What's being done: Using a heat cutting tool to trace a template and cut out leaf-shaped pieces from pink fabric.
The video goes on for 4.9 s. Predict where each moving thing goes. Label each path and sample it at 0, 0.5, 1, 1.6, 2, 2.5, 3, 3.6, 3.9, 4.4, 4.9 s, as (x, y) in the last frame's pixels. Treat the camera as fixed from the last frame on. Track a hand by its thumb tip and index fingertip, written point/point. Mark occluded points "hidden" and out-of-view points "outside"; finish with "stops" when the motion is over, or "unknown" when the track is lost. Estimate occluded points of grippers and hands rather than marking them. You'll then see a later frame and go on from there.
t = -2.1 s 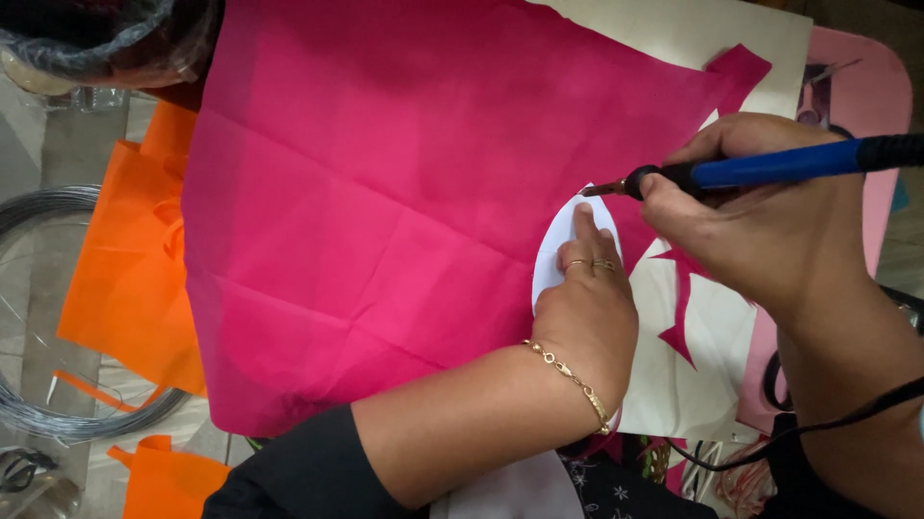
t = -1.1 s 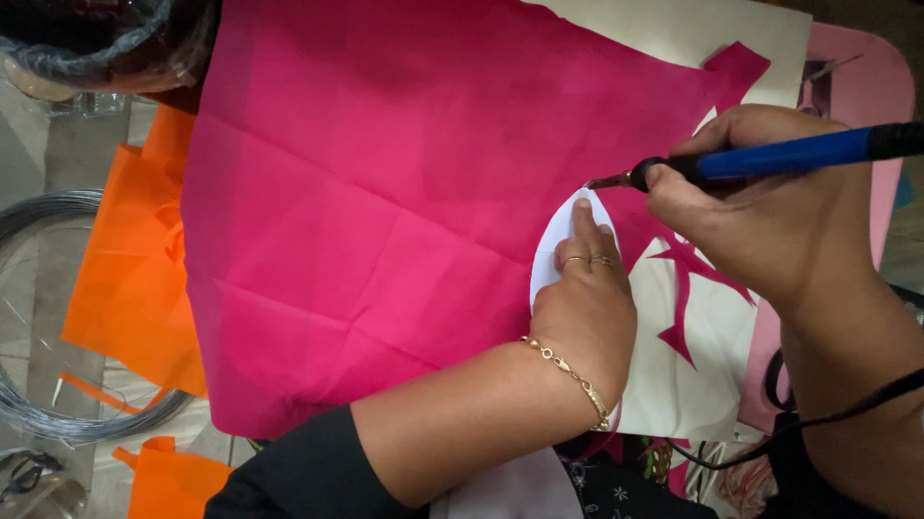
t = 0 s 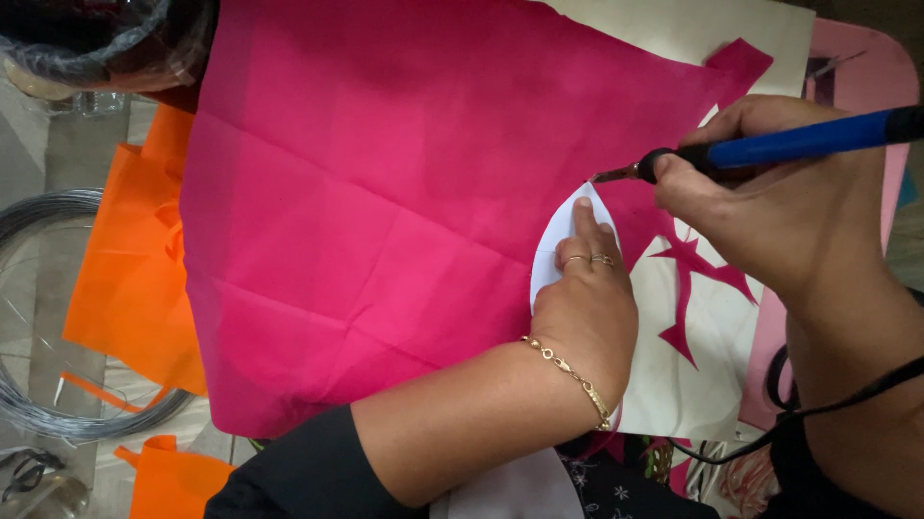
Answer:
blue and black heat cutting tool: (765, 148) (770, 144) (778, 147) (786, 181) (793, 196) (920, 296) (899, 431) (664, 468) (624, 445) (611, 432) (609, 432)
left hand: (594, 290)/(600, 227) (592, 288)/(598, 226) (594, 286)/(598, 225) (591, 287)/(597, 221) (590, 288)/(598, 223) (588, 286)/(597, 219) (564, 240)/(579, 250) (572, 198)/(584, 219) (569, 211)/(585, 223) (579, 209)/(584, 231) (577, 217)/(587, 231)
right hand: (660, 156)/(678, 162) (662, 153)/(685, 152) (664, 159)/(689, 155) (682, 178)/(712, 165) (686, 186)/(718, 179) (872, 273)/outside (860, 413)/(898, 421) (601, 398)/(631, 402) (566, 380)/(600, 391) (553, 369)/(589, 375) (555, 365)/(585, 375)

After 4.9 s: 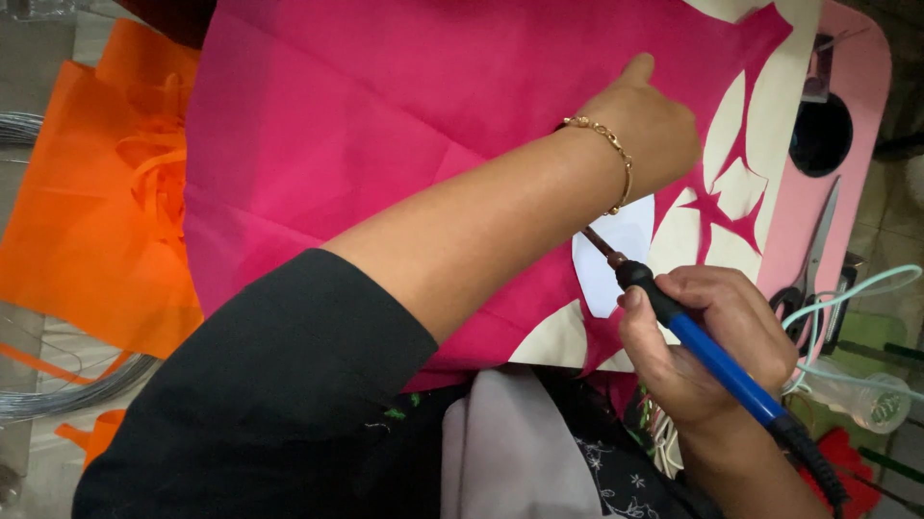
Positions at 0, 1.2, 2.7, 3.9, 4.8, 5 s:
blue and black heat cutting tool: (697, 342) (697, 353) (705, 380) (735, 387) (743, 401) (743, 401)
left hand: (618, 161)/(626, 175) (615, 180)/(625, 182) (605, 164)/(612, 183) (600, 230)/(621, 206) (598, 237)/(624, 201) (596, 235)/(629, 196)
right hand: (637, 285)/(670, 293) (635, 295)/(666, 306) (638, 323)/(673, 342) (654, 338)/(683, 336) (663, 350)/(689, 348) (663, 349)/(689, 348)

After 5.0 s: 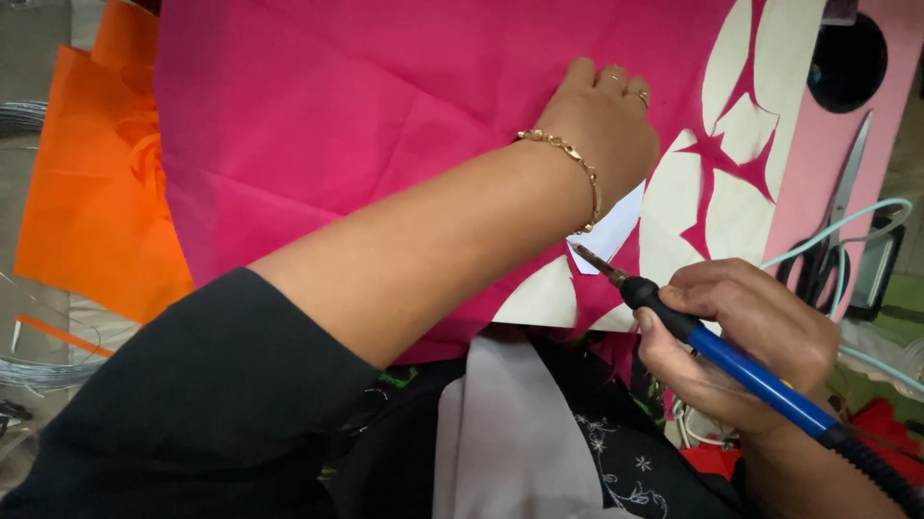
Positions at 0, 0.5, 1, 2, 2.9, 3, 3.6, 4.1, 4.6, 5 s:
blue and black heat cutting tool: (723, 356) (728, 368) (734, 377) (741, 392) (749, 399) (751, 394) (784, 325) (791, 325) (798, 323) (803, 322)
left hand: (585, 192)/(622, 148) (579, 206)/(626, 141) (586, 200)/(626, 142) (612, 175)/(619, 146) (625, 178)/(623, 136) (625, 178)/(623, 136) (619, 185)/(624, 132) (613, 193)/(621, 135) stops
right hand: (638, 304)/(666, 301) (644, 314)/(672, 312) (655, 319)/(680, 321) (659, 332)/(684, 333) (662, 342)/(688, 339) (664, 342)/(689, 340) (685, 299)/(714, 300) (689, 296)/(719, 303) (697, 296)/(736, 298) (698, 299)/(737, 299)

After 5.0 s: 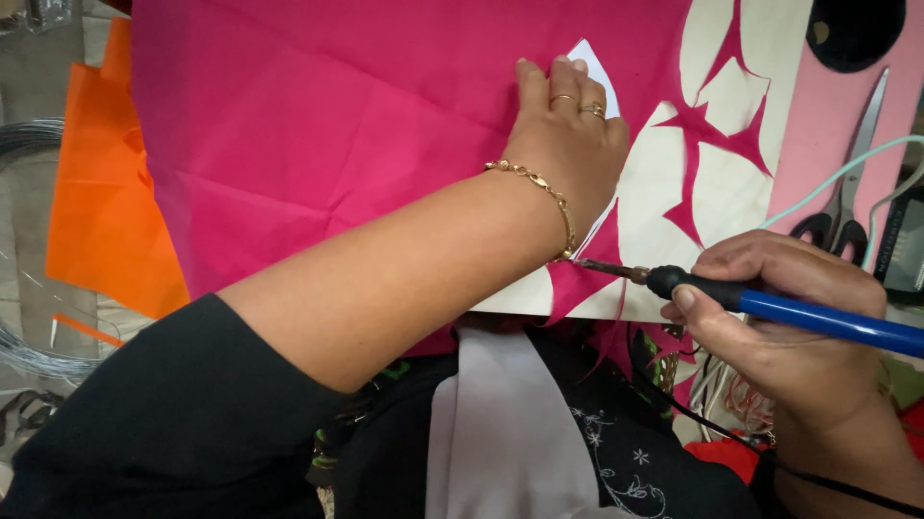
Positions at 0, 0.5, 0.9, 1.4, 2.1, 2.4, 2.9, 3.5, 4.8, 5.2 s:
blue and black heat cutting tool: (772, 308) (779, 309) (809, 347) (793, 201) outside outside (870, 9) stops
white leaf-shaped paper template: (595, 69) (595, 69) (595, 69) (595, 69) (595, 69) (595, 69) (595, 69) (595, 69) (574, 208) (660, 278)
leaf-shaped pink fabric piece: hidden hidden hidden hidden hidden hidden hidden hidden (526, 222) (573, 243)
left hand: (590, 183)/(601, 119) (586, 185)/(598, 120) (557, 200)/(595, 109) (521, 264)/(508, 159) (489, 250)/(455, 156) (494, 251)/(452, 158) (473, 261)/(464, 178) (515, 84)/(529, 27) (488, 157)/(499, 93) (504, 171)/(513, 146)
right hand: (671, 288)/(711, 286) (679, 284)/(719, 286) (742, 321)/(732, 330) (806, 153)/(773, 176) (869, 13)/outside outside (538, 227)/(523, 176) (539, 235)/(527, 184) (611, 207)/(605, 161) (717, 326)/(741, 273)

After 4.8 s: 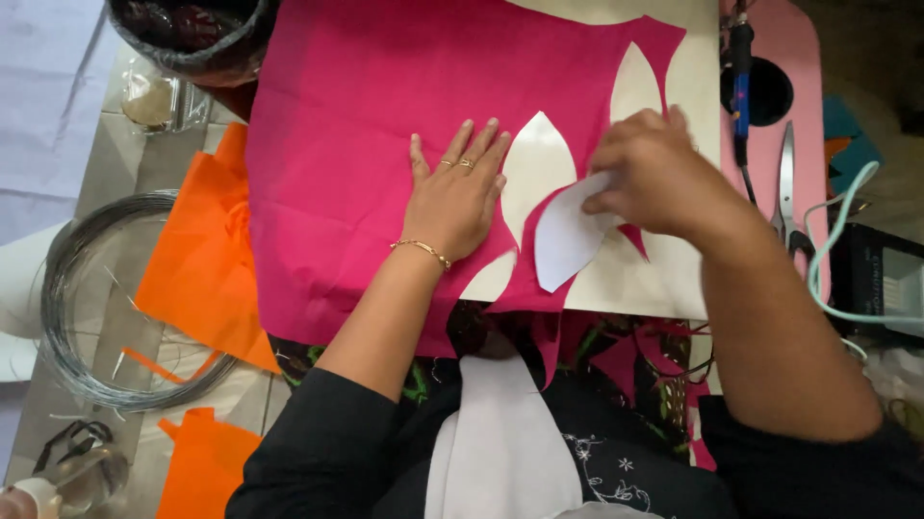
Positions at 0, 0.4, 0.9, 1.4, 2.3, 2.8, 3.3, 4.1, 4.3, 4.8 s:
white leaf-shaped paper template: (572, 231) (646, 272) (657, 308) (633, 331) (607, 112) (545, 103) (401, 105) (472, 156) (632, 194) (725, 202)
large pink fabric sheet: (387, 159) (387, 159) (387, 159) (387, 159) (387, 159) (387, 159) (387, 159) (387, 159) (387, 159) (398, 194)
leaf-shaped pink fabric piece: (531, 231) (569, 243) (621, 261) (638, 296) (661, 152) (664, 50) outside hidden hidden hidden
left hand: (500, 179)/(507, 138) (511, 175)/(518, 169) (556, 288)/(565, 226) (575, 290)/(588, 226) (512, 106)/(553, 125) (512, 106)/(538, 142) (419, 143)/(447, 174) (440, 183)/(451, 188) (579, 226)/(579, 230) (510, 285)/(506, 218)
right hand: (595, 214)/(587, 180) (682, 279)/(693, 240) (689, 314)/(706, 282) (683, 337)/(696, 312) (676, 157)/(709, 105) (714, 71)/(721, 34) outside outside (650, 208)/(658, 145) (747, 201)/(784, 163)

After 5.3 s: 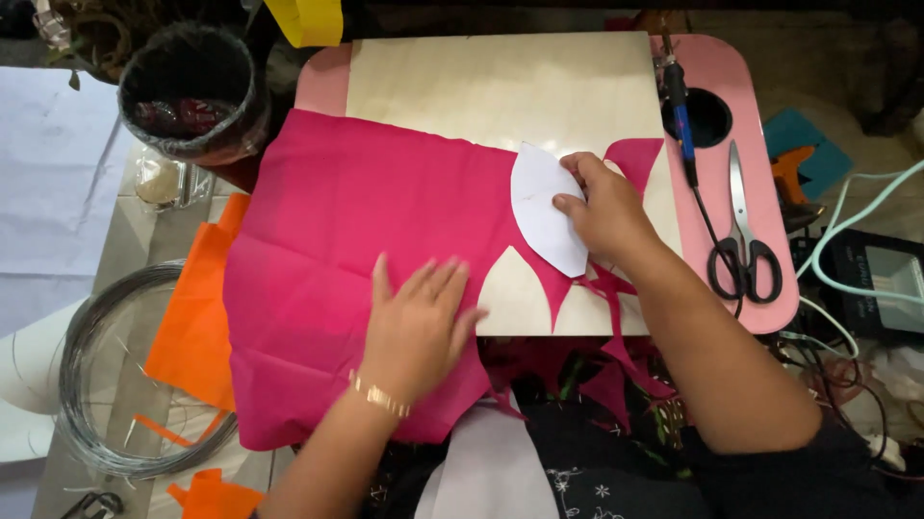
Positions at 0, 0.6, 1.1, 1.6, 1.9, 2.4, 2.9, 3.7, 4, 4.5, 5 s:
large pink fabric sheet: (372, 259) (372, 259) (372, 259) (372, 259) (372, 259) (372, 259) (363, 239) (379, 192) stops
left hand: (484, 311)/(469, 266) (517, 219)/(525, 177) (522, 225)/(524, 171) (519, 222)/(521, 168) (518, 222)/(520, 168) (520, 220)/(515, 169) (522, 237)/(519, 185) (543, 250)/(522, 173) (545, 245)/(513, 161) (539, 237)/(525, 161) (539, 240)/(526, 161)
right hand: (561, 198)/(565, 164) (578, 213)/(579, 178) (573, 275)/(579, 232) (577, 282)/(580, 253) (575, 281)/(567, 252) (580, 281)/(564, 254) (588, 277)/(566, 253) (587, 270)/(563, 246) (582, 258)/(563, 241) (573, 268)/(562, 247) (573, 275)/(574, 212)

